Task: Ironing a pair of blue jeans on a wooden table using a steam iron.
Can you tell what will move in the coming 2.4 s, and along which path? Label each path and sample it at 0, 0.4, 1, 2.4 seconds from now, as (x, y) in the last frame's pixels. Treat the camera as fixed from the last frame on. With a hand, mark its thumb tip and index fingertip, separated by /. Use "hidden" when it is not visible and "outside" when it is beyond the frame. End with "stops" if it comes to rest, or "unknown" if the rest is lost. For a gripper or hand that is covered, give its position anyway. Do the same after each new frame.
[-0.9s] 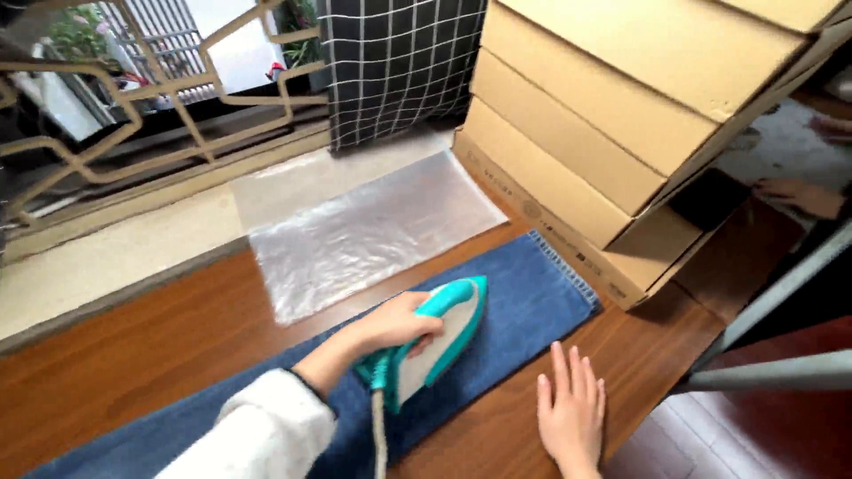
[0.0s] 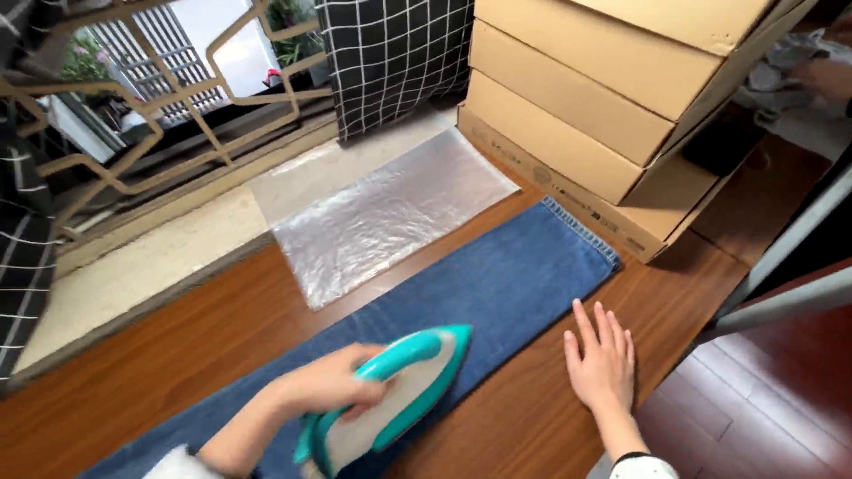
teal and white steam iron: (386, 397) (444, 347) (513, 287) (277, 445)
right hand: (569, 334)/(576, 302) (567, 332)/(564, 306) (565, 332)/(591, 299) (256, 442)/(270, 384)

